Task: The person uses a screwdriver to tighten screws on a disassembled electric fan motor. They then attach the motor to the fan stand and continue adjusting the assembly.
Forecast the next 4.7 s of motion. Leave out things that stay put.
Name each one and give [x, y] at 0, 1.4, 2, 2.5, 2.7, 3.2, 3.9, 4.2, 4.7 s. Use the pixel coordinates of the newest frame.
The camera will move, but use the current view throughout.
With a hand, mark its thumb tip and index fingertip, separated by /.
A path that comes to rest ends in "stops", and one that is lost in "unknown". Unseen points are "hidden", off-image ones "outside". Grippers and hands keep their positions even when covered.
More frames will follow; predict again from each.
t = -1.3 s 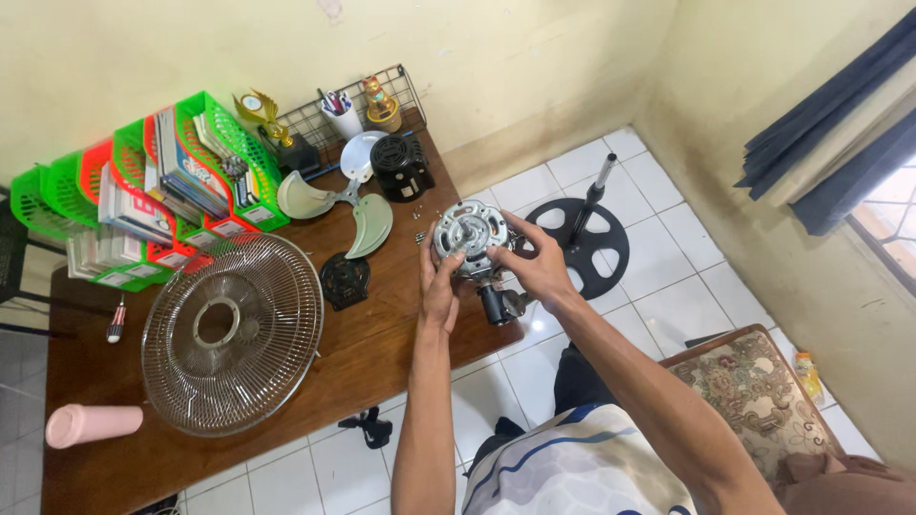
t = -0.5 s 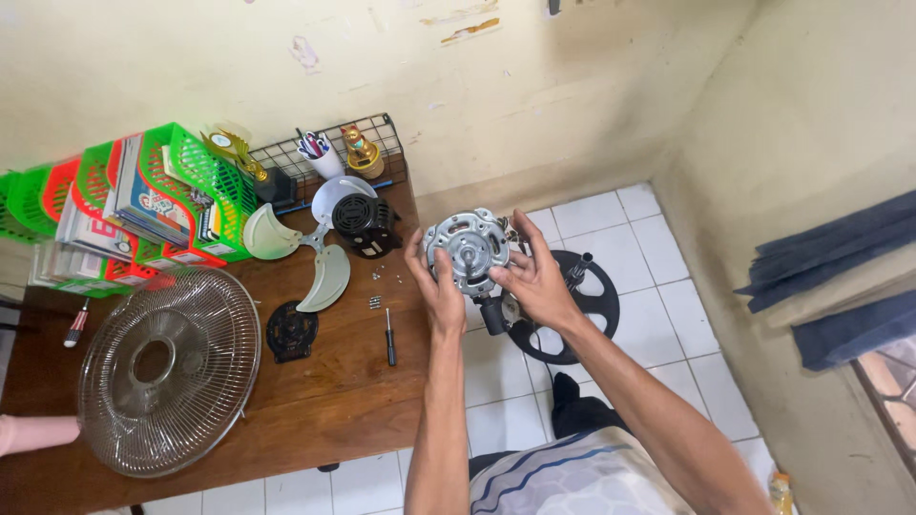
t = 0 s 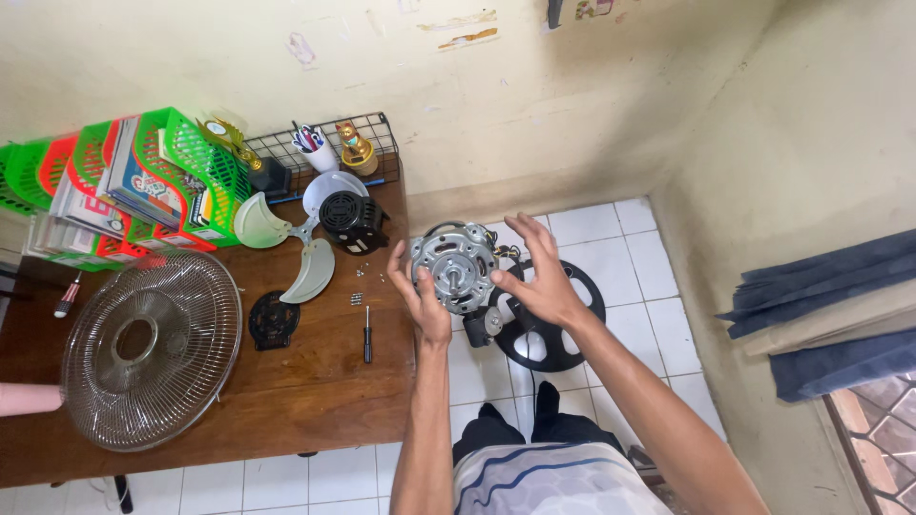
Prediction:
silver fan motor: [457, 267] [544, 271] [561, 293] [581, 331] [581, 340] [583, 323] [574, 243] [571, 247] [577, 255]
left hand: [418, 269]/[402, 245] [532, 276]/[495, 251] [549, 308]/[508, 271] [554, 333]/[550, 306] [562, 344]/[550, 316] [576, 349]/[546, 296] [571, 265]/[537, 225] [569, 269]/[533, 231] [574, 283]/[538, 238]
right hand: [488, 275]/[510, 215] [569, 285]/[566, 242] [580, 311]/[580, 266] [610, 354]/[612, 303] [616, 363]/[624, 303] [624, 346]/[607, 287] [592, 272]/[593, 217] [590, 274]/[587, 222] [588, 285]/[592, 228]

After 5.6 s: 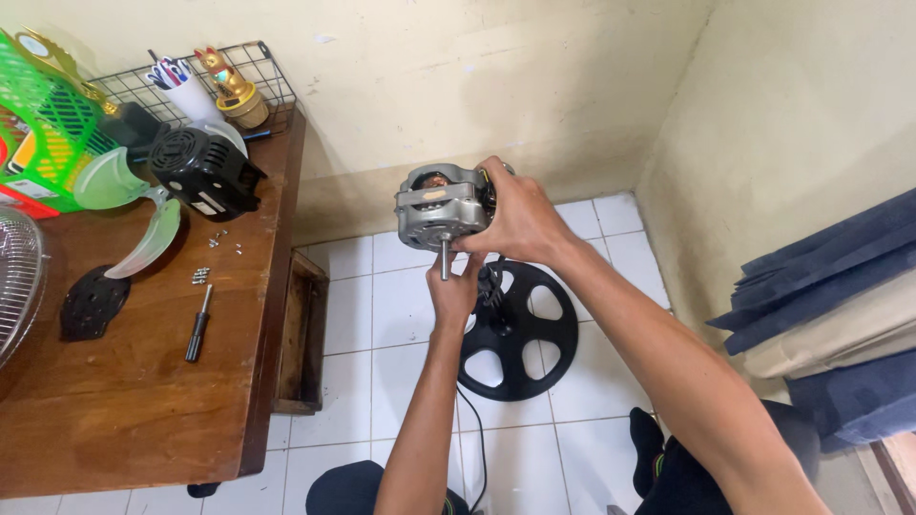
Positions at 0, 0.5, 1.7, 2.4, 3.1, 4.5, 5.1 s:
silver fan motor: [444, 207] [469, 202] [469, 214] [469, 221] [469, 235] stops
left hand: [484, 248]/[466, 244] [489, 246]/[471, 236] [491, 253]/[474, 243] [488, 257]/[486, 251] [491, 270]/[488, 262] [440, 232]/[442, 213] [430, 215]/[452, 206]
right hand: [460, 249]/[479, 182] [477, 245]/[508, 188] [479, 255]/[495, 191] [486, 265]/[497, 202] [479, 285]/[501, 218] [494, 188]/[478, 195] [498, 197]/[489, 199]

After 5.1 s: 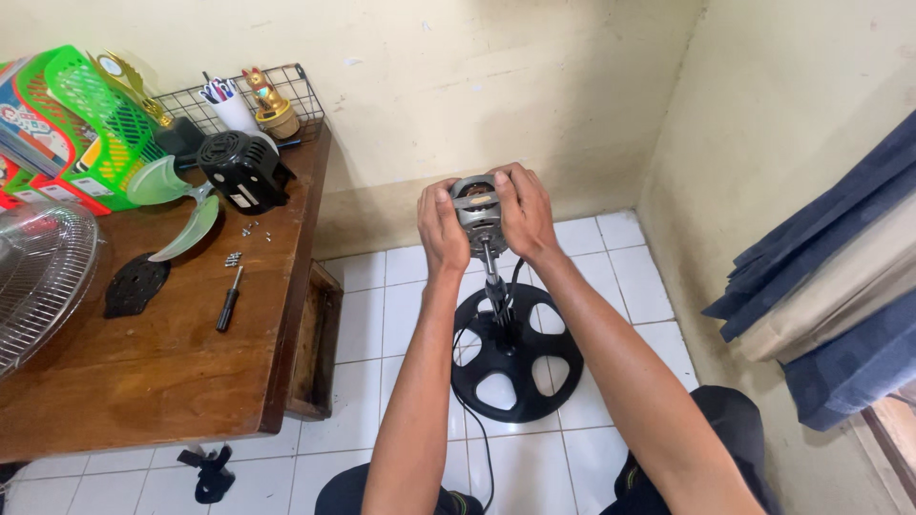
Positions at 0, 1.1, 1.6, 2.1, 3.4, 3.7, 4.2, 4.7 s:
black-handled screwdriver: [230, 300] [230, 300] [230, 300] [230, 300] [212, 297] [247, 309] [455, 301] [566, 275]
left hand: [442, 190]/[461, 188] [420, 308]/[411, 281] [302, 329]/[290, 311] [209, 319]/[201, 317] [211, 316]/[198, 315] [262, 335]/[261, 329] [461, 336]/[467, 324] [490, 299]/[463, 271]
right hand: [501, 174]/[493, 181] [501, 304]/[496, 277] [385, 324]/[382, 312] [227, 298]/[227, 284] [296, 328]/[294, 315] [361, 335]/[359, 326] [459, 327]/[459, 311] [572, 297]/[558, 294]

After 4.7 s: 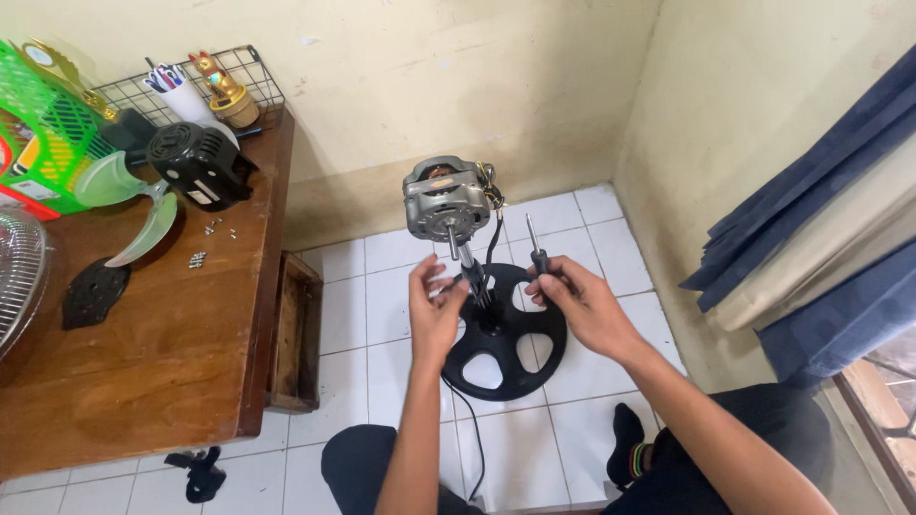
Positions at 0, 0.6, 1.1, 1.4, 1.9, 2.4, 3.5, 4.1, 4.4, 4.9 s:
silver fan motor: [447, 200] [447, 200] [446, 209] [447, 208] [444, 208] [444, 208] [448, 215] [443, 218] stops
black-handled screwdriver: [538, 256] [542, 271] [518, 247] [521, 245] [517, 246] [518, 249] [514, 248] [513, 251] [511, 251] [505, 252]
left hand: [465, 285]/[437, 258] [468, 230]/[462, 222] [464, 237]/[459, 225] [467, 240]/[457, 222] [468, 241]/[457, 223] [467, 238]/[460, 223] [466, 240]/[465, 239] [464, 248]/[463, 252] stops
right hand: [544, 277]/[532, 275] [553, 274]/[545, 277] [525, 250]/[528, 243] [528, 246]/[529, 243] [524, 246]/[523, 247] [527, 245]/[521, 249] [517, 256]/[526, 244] [512, 256]/[521, 244] [514, 261]/[522, 248] [508, 262]/[517, 244]

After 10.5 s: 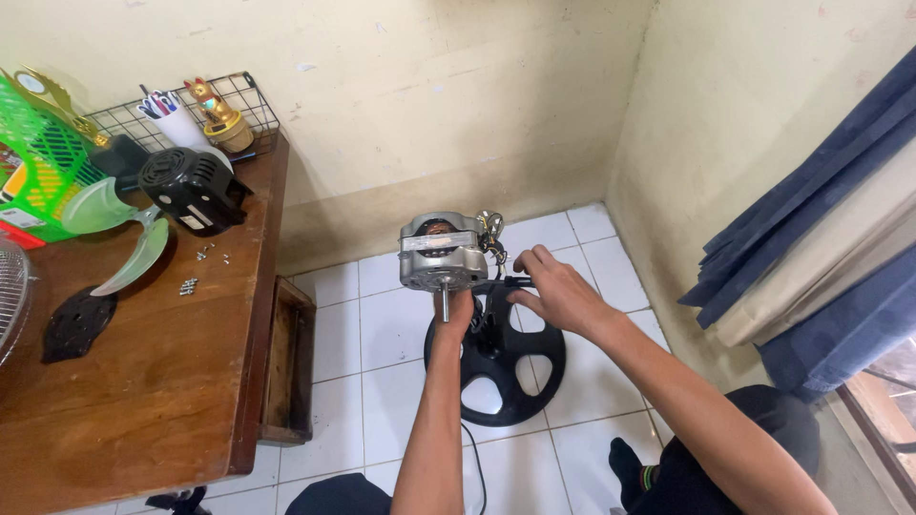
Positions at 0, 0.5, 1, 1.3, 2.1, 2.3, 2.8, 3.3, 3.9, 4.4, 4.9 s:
right hand: [513, 293]/[519, 271] [518, 284]/[522, 276] [514, 294]/[518, 276] [512, 287]/[520, 283] [516, 294]/[522, 279] [514, 290]/[522, 283] [511, 285]/[529, 291] [515, 296]/[523, 282] [514, 298]/[522, 282] [507, 302]/[517, 278] [510, 292]/[522, 291]

